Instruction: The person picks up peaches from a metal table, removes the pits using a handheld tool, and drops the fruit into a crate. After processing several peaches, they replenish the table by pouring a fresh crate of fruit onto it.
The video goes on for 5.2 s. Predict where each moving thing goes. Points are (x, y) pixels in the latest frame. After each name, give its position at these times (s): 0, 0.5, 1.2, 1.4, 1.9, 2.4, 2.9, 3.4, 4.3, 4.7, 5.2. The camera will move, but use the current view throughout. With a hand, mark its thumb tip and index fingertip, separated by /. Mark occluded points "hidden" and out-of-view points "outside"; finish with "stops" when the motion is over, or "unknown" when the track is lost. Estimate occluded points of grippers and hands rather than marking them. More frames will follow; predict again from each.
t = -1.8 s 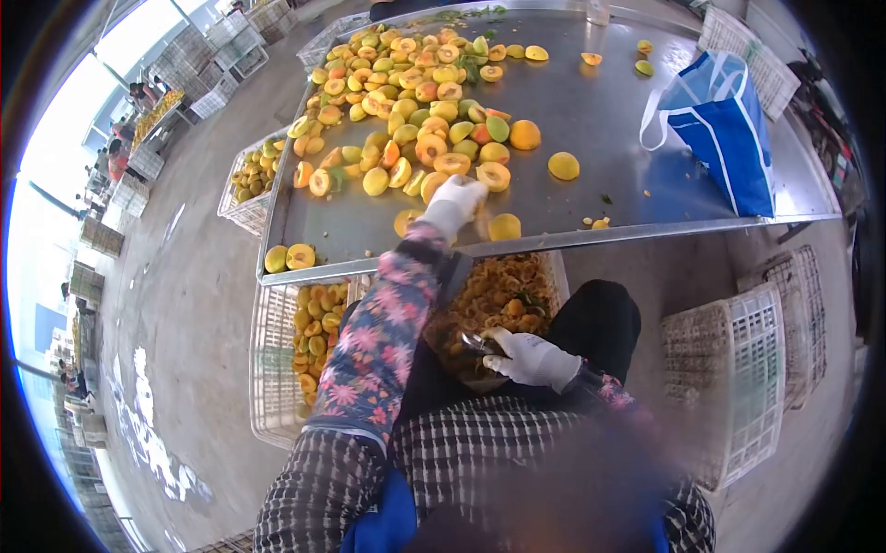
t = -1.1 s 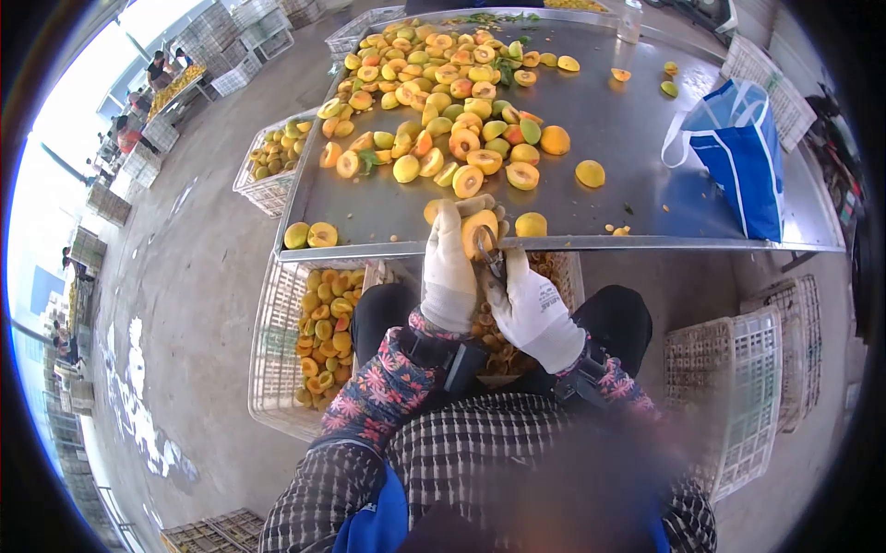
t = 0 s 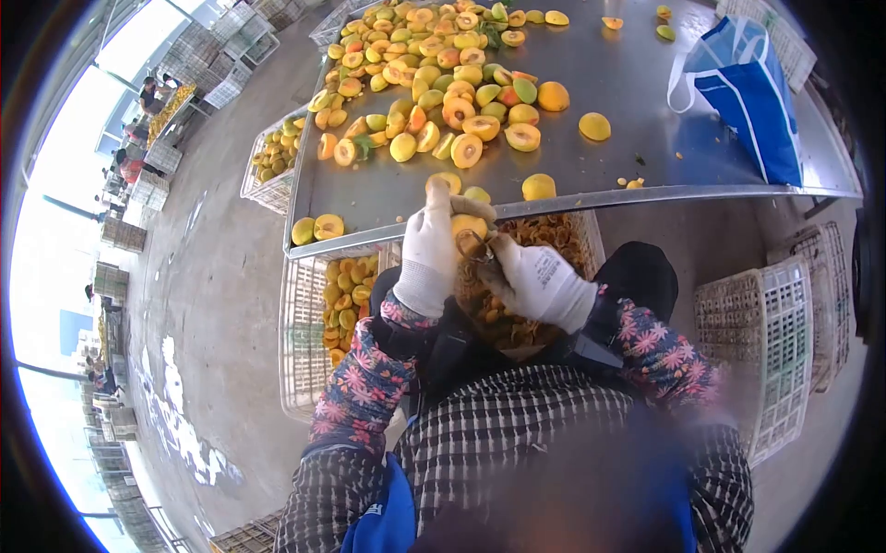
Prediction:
metal pitting tool: (480, 254) (455, 264) (497, 266) (517, 272) (524, 294) (546, 261) (555, 256) (513, 219) (505, 247) (496, 253) (505, 248)
yellow peach half: (468, 231) (443, 236) (488, 240) (509, 243) (491, 248) hidden hidden hidden hidden hidden hidden
yellow peach half: (539, 188) (539, 188) (539, 188) (539, 188) (539, 188) (539, 188) (538, 187) (480, 206) (490, 222) (484, 229) (491, 227)
left hand: (431, 179)/(484, 215) (426, 176)/(462, 219) (478, 193)/(501, 228) (504, 205)/(519, 233) (460, 203)/(495, 221) (394, 203)/(382, 187) (546, 177)/(531, 161) (430, 167)/(478, 173) (449, 178)/(494, 195) (450, 185)/(484, 209) (464, 180)/(492, 209)
right hand: (491, 279)/(491, 246) (453, 285)/(450, 268) (494, 281)/(486, 290) (516, 290)/(513, 300) (527, 307)/(523, 311) (545, 281)/(546, 285) (554, 275)/(556, 281) (515, 241)/(521, 213) (513, 267)/(516, 236) (499, 275)/(500, 244) (505, 261)/(500, 283)

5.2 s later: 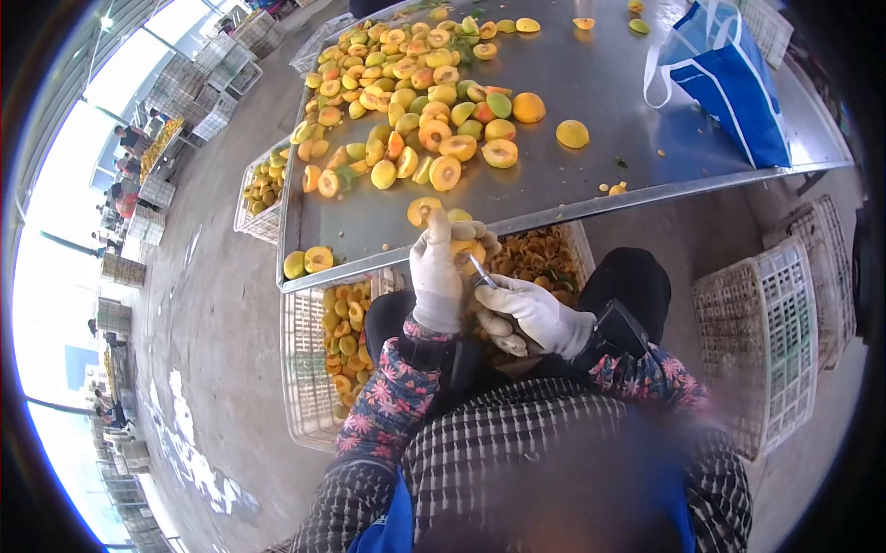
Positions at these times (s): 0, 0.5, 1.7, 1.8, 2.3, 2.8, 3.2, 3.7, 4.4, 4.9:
metal pitting tool: (482, 274) (500, 287) (453, 313) (452, 303) (451, 313) (511, 290) (527, 278) (514, 248) (477, 265) (476, 276)
yellow peach half: (467, 254) (481, 260) (424, 281) (428, 284) (424, 283) hidden hidden hidden hidden hidden
yellow peach half: (500, 153) (500, 153) (500, 153) (500, 153) (500, 153) (500, 153) (506, 150) (457, 214) (450, 255) (455, 258)
left hand: (435, 210)/(467, 235) (465, 216)/(485, 234) (376, 244)/(415, 249) (381, 247)/(423, 252) (380, 249)/(423, 256) (383, 218)/(376, 208) (515, 151)/(492, 142) (442, 194)/(462, 185) (425, 225)/(451, 216) (436, 220)/(460, 224)
right hand: (482, 287)/(480, 309) (500, 305)/(486, 315) (465, 331)/(471, 309) (466, 326)/(472, 303) (462, 330)/(467, 306) (518, 309)/(529, 298) (527, 297)/(540, 290) (516, 276)/(520, 254) (490, 287)/(499, 263) (483, 306)/(484, 269)

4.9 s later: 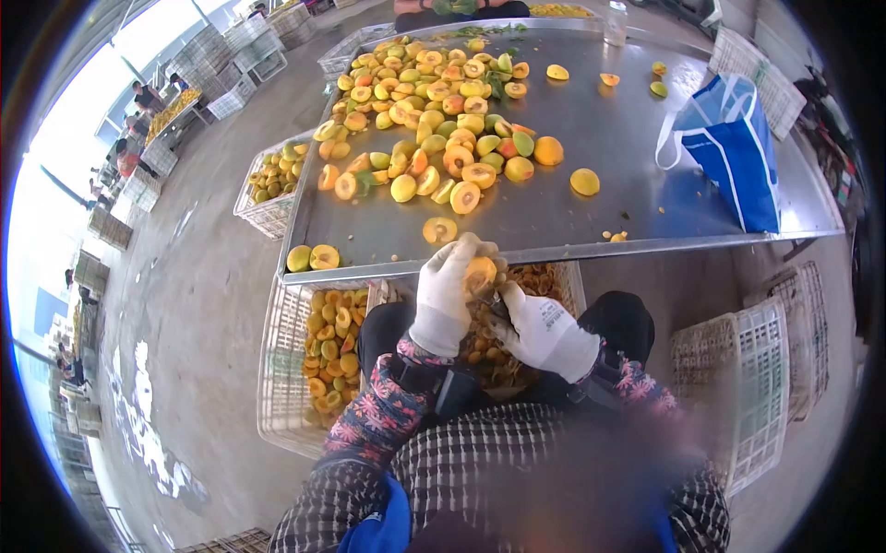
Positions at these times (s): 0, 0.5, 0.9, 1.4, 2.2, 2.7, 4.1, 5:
metal pitting tool: (493, 294) (502, 296) (516, 307) (528, 331) (520, 314) (480, 271) (482, 308) (488, 313)
yellow peach half: (479, 275) (493, 273) (503, 286) hidden hidden hidden hidden hidden
green-skinned peach half: (470, 243) (470, 243) (470, 243) (470, 243) (442, 204) (462, 251) (468, 290) (474, 303)
left hand: (469, 236)/(487, 245) (481, 242)/(496, 246) (501, 244)/(513, 256) (356, 265)/(342, 247) (425, 204)/(445, 181) (426, 225)/(459, 220) (438, 229)/(482, 272) (459, 237)/(478, 278)
right hand: (496, 323)/(500, 290) (501, 316)/(488, 321) (523, 323)/(513, 340) (531, 347)/(537, 354) (522, 329)/(527, 331) (481, 292)/(488, 271) (479, 324)/(470, 320) (486, 324)/(485, 341)

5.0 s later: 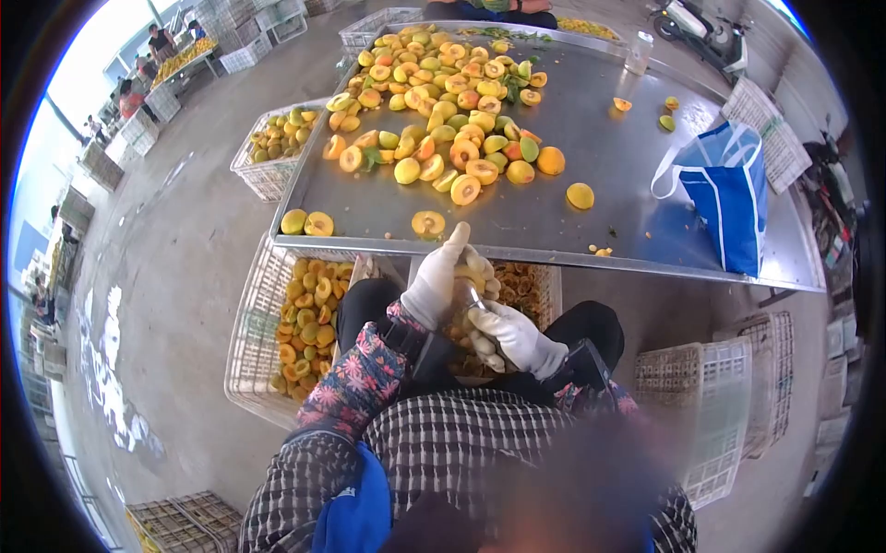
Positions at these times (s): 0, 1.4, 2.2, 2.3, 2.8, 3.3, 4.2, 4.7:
metal pitting tool: (476, 300) (494, 321) (463, 226) (463, 228) (472, 254) (477, 258) (462, 258) (465, 264)
yellow peach half: (465, 189) (470, 186) (446, 206) (446, 206) (459, 220) (463, 231) (458, 233) (462, 241)
left hand: (461, 224)/(473, 266) (479, 192)/(465, 171) (406, 169)/(441, 162) (406, 173)/(445, 167) (439, 190)/(465, 195) (432, 181)/(476, 208) (436, 191)/(466, 217) (432, 191)/(469, 222)
right hand: (473, 309)/(469, 326) (496, 339)/(501, 310) (470, 246)/(479, 224) (465, 248)/(478, 227) (474, 272)/(480, 243) (475, 281)/(469, 252) (457, 277)/(456, 289) (461, 281)/(450, 294)

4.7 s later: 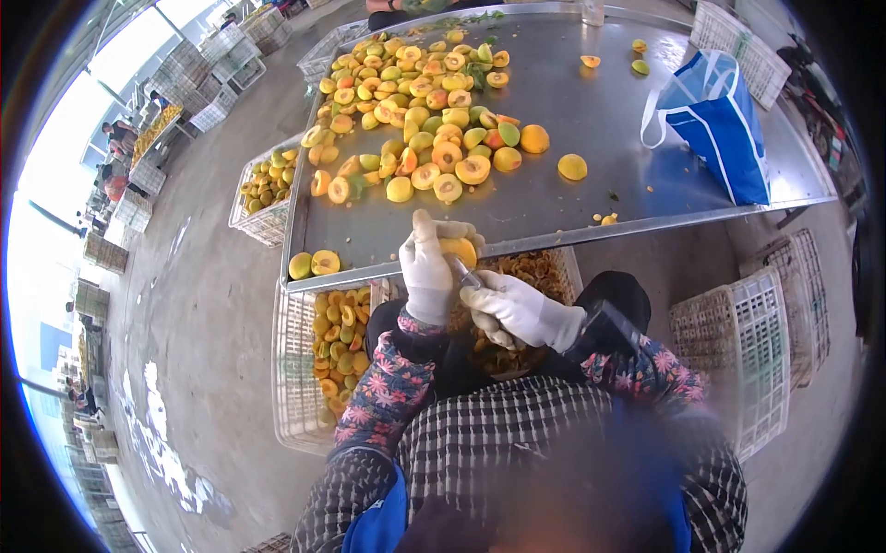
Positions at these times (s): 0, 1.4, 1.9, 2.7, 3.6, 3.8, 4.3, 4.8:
metal pitting tool: (467, 275) (479, 288) (473, 290) (497, 303) (520, 267) (520, 258) (509, 283) (512, 288)
yellow peach half: (458, 253) (465, 267) (462, 272) (483, 284) (470, 262) (396, 266) hidden hidden
left hand: (415, 212)/(461, 232) (426, 226)/(468, 242) (418, 233)/(461, 245) (465, 234)/(495, 263) (434, 240)/(466, 230) (380, 274)/(391, 234) (360, 399)/(343, 393) (310, 317)/(304, 320)
right hand: (467, 293)/(460, 307) (475, 304)/(484, 289) (480, 297)/(480, 323) (508, 305)/(499, 331) (515, 289)/(524, 283) (515, 281)/(515, 276) (507, 301)/(510, 303) (510, 309)/(514, 311)

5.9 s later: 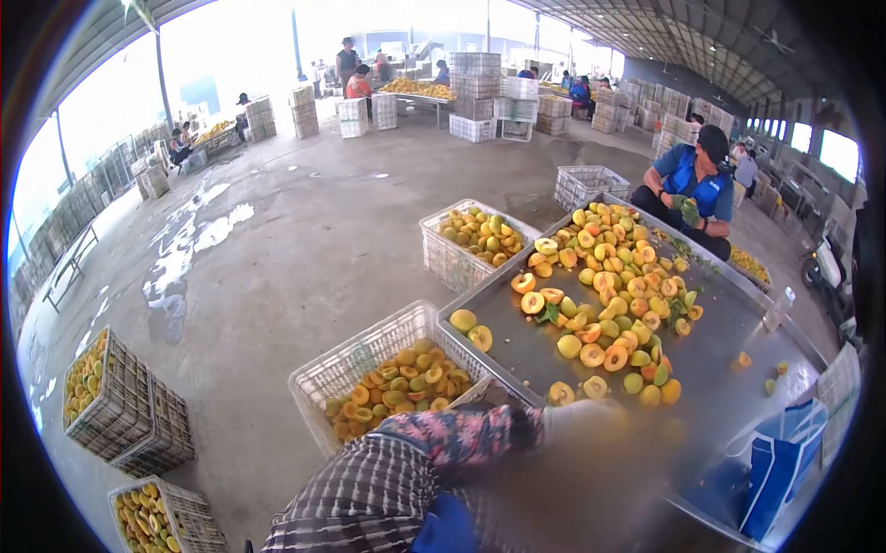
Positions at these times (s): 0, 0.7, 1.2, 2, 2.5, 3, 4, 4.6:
metal pitting tool: hidden hidden (583, 453) (565, 466) (565, 467) (561, 467) (550, 486) (563, 488)
yellow peach half: hidden hidden (578, 437) (569, 447) (573, 446) (569, 451) (559, 474) (544, 439)
left hand: (617, 430)/(632, 420) (584, 425)/(593, 434) (577, 398)/(592, 419) (573, 406)/(583, 433) (572, 410)/(585, 432) (574, 412)/(581, 439) (587, 444)/(574, 463) (541, 395)/(562, 418)
right hand: (624, 468)/(636, 456) (577, 455)/(586, 437) (574, 468)/(588, 460) (558, 479)/(570, 473) (557, 477)/(566, 470) (555, 477)/(558, 476) (557, 490)/(536, 504) (559, 498)/(554, 490)

